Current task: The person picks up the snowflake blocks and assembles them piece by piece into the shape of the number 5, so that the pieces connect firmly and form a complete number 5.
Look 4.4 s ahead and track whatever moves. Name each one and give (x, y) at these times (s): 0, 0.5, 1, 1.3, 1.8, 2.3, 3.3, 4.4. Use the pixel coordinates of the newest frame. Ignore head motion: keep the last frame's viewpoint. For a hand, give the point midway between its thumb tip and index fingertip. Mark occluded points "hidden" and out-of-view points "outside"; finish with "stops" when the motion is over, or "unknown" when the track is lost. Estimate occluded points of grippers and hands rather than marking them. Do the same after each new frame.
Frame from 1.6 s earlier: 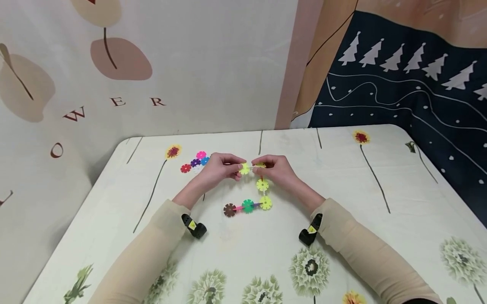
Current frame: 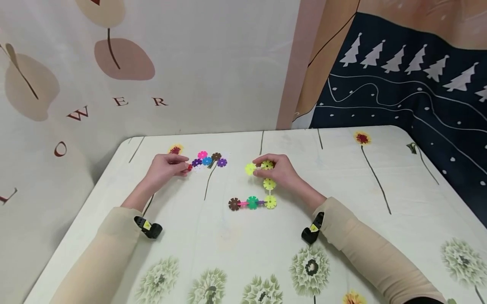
red snowflake block: (188, 168) (188, 168) (188, 169) (189, 168) (190, 172) (200, 172) (239, 163) (241, 167)
left hand: (181, 163) (176, 165) (179, 168) (181, 170) (182, 174) (191, 170) (230, 163) (232, 165)

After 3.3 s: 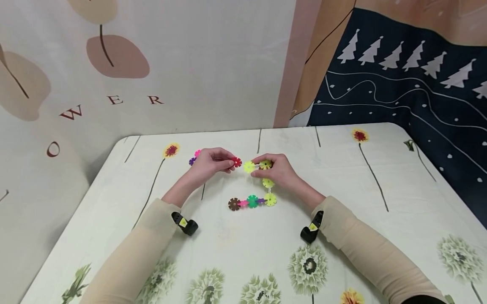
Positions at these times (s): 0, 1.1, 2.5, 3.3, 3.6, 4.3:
red snowflake block: (237, 162) (238, 166) (240, 170) stops
left hand: (228, 162) (230, 164) (230, 169) (232, 171) (233, 171) (223, 166)

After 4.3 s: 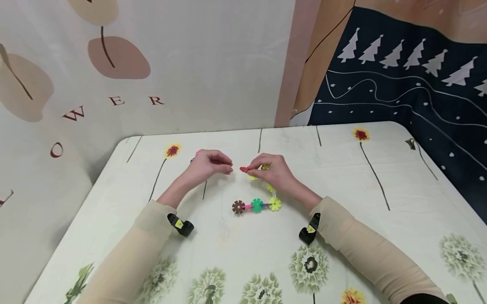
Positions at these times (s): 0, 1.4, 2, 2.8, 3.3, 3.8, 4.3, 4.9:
white snowflake block: hidden (198, 167) (203, 169) (230, 173) (234, 172) stops
left hand: (224, 166) (191, 167) (195, 167) (223, 169) (226, 169) (229, 171) stops

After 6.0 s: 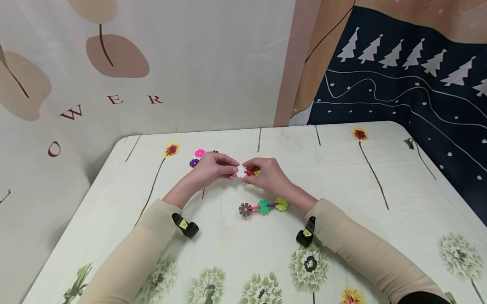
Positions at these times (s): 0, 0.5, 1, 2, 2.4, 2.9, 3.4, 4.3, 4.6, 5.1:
white snowflake block: (241, 171) (241, 172) (242, 176) (246, 179) (245, 179) stops
dark purple snowflake block: (194, 163) (194, 163) (195, 164) (196, 165) (211, 173) (231, 175) (236, 176) stops
left hand: (231, 168) (229, 167) (208, 160) (190, 165) (201, 172) (221, 174) (227, 175) stops
right hand: (235, 174) (235, 174) (235, 178) (238, 181) stops

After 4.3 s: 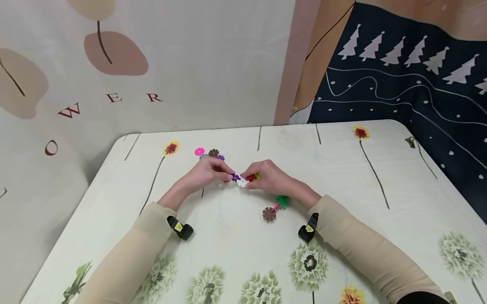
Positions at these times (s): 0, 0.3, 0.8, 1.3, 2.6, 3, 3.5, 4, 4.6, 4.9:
multicolored snowflake block assembly: (281, 199) (281, 200) (282, 200) (281, 200) (279, 162) (274, 158) stops
dark purple snowflake block: (236, 177) (236, 176) (236, 176) (237, 177) (245, 184) stops
blue snowflake block: (203, 157) (203, 157) (203, 157) (203, 157) (203, 157) (206, 158) (205, 163) (214, 175) (230, 182) (232, 184)
left hand: (226, 177) (226, 176) (226, 176) (227, 177) (193, 157) (197, 157) (199, 165) (207, 173) (222, 180) (224, 181)

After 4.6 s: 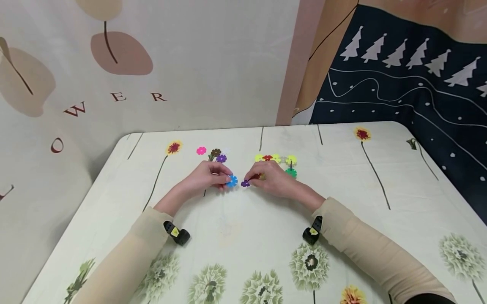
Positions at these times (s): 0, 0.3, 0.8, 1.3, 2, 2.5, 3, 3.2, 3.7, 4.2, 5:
blue snowflake block: (232, 181) (234, 183) (237, 185) (238, 183) (240, 181) (241, 181) (241, 182) (240, 181) (240, 182) stops
left hand: (224, 179) (226, 180) (229, 182) (230, 181) (231, 177) (229, 180) (229, 179) (229, 179) (229, 179) (211, 161) (216, 158)

